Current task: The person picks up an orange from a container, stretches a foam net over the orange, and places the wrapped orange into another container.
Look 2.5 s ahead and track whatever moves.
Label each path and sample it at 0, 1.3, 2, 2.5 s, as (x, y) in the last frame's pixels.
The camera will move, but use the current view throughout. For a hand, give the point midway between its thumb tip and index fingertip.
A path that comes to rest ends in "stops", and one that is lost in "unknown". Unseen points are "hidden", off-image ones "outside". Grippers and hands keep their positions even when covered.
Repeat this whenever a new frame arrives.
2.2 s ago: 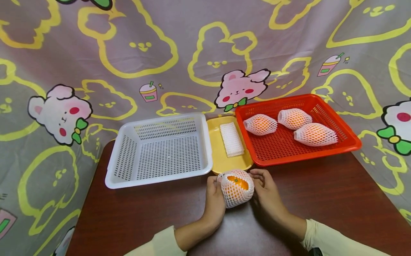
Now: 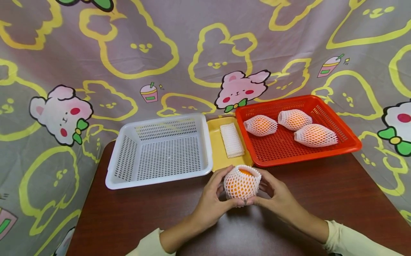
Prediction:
orange in white foam net: (241, 184) (248, 182) (274, 134) (267, 146)
left hand: (239, 183) (243, 181) (265, 163) (263, 165)
right hand: (248, 185) (251, 182) (273, 136) (266, 146)

